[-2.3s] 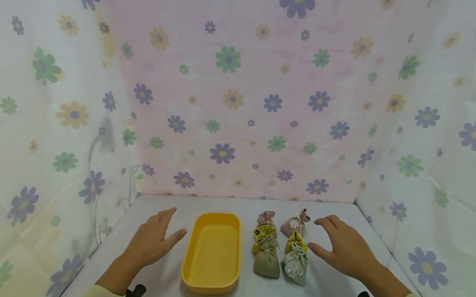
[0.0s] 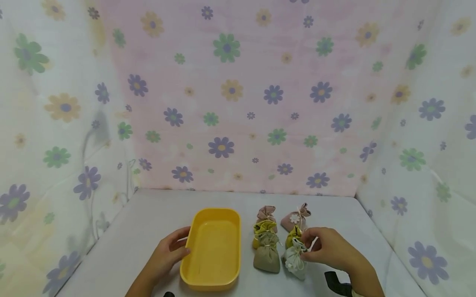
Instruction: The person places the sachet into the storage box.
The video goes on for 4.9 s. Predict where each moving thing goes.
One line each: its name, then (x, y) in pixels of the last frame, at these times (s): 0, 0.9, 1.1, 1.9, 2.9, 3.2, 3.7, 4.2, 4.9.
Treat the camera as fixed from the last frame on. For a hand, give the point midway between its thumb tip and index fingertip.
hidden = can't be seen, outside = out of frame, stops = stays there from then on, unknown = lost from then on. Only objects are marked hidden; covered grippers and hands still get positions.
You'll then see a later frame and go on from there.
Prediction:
pale green sachet with white flower: (295, 261) (295, 260) (295, 257) (280, 244) (253, 238) (246, 236) (233, 232) (224, 227) (215, 229)
right hand: (295, 250) (296, 243) (298, 242) (283, 227) (252, 220) (244, 219) (230, 216) (220, 211) (210, 213)

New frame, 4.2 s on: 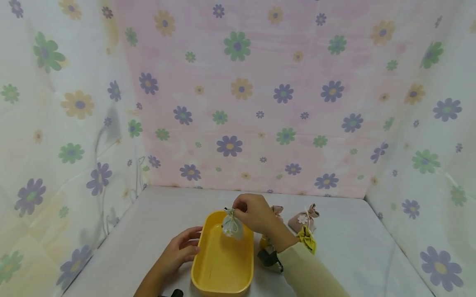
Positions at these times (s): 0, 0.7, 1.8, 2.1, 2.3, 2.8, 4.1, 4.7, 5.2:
pale green sachet with white flower: (232, 226) (223, 228) stops
right hand: (228, 210) (218, 212) (233, 212) (243, 211) (250, 213) (264, 222) (268, 241) stops

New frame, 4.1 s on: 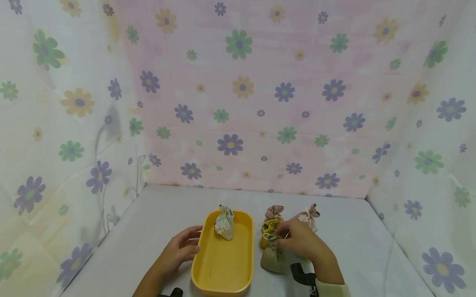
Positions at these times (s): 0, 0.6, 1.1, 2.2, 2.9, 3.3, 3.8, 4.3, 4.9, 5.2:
gray-green cloth sachet: (273, 257) (273, 257) (272, 255) (269, 247) (265, 239) (258, 236) (251, 231) (245, 228) (243, 225) (243, 224)
right hand: (268, 241) (268, 242) (267, 242) (264, 232) (261, 224) (254, 219) (246, 214) (241, 211) (239, 209) (238, 208)

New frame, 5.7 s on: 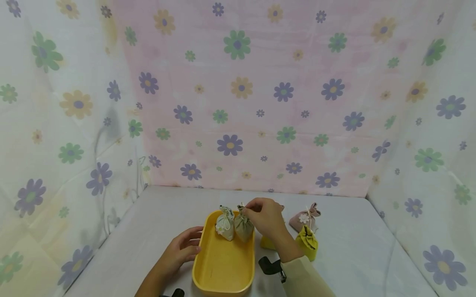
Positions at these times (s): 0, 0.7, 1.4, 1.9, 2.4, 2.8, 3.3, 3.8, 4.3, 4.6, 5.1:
yellow cloth sachet: (268, 243) (268, 243) (268, 243) (268, 243) (268, 243) (268, 243) (268, 243) (278, 230) stops
right hand: (238, 210) (237, 214) (238, 213) (248, 210) (271, 208) (280, 212) (272, 219) stops

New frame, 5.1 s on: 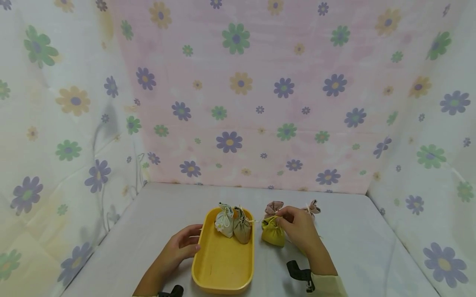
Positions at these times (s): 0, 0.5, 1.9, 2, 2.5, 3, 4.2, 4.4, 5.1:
yellow cloth sachet: (273, 232) (273, 231) (273, 226) (273, 225) (270, 225) (264, 226) (235, 228) (231, 228) (221, 232)
right hand: (272, 218) (272, 216) (273, 210) (273, 210) (269, 208) (262, 209) (229, 211) (224, 212) (214, 217)

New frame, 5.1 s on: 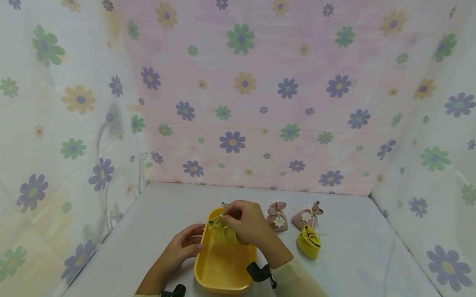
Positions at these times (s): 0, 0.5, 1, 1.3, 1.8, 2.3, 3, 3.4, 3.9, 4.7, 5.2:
yellow cloth sachet: (224, 232) (220, 235) (218, 243) stops
right hand: (217, 216) (213, 218) (214, 220) (217, 218) (234, 211) (256, 204) (272, 204) (274, 204) (277, 205) (274, 207) (270, 211)

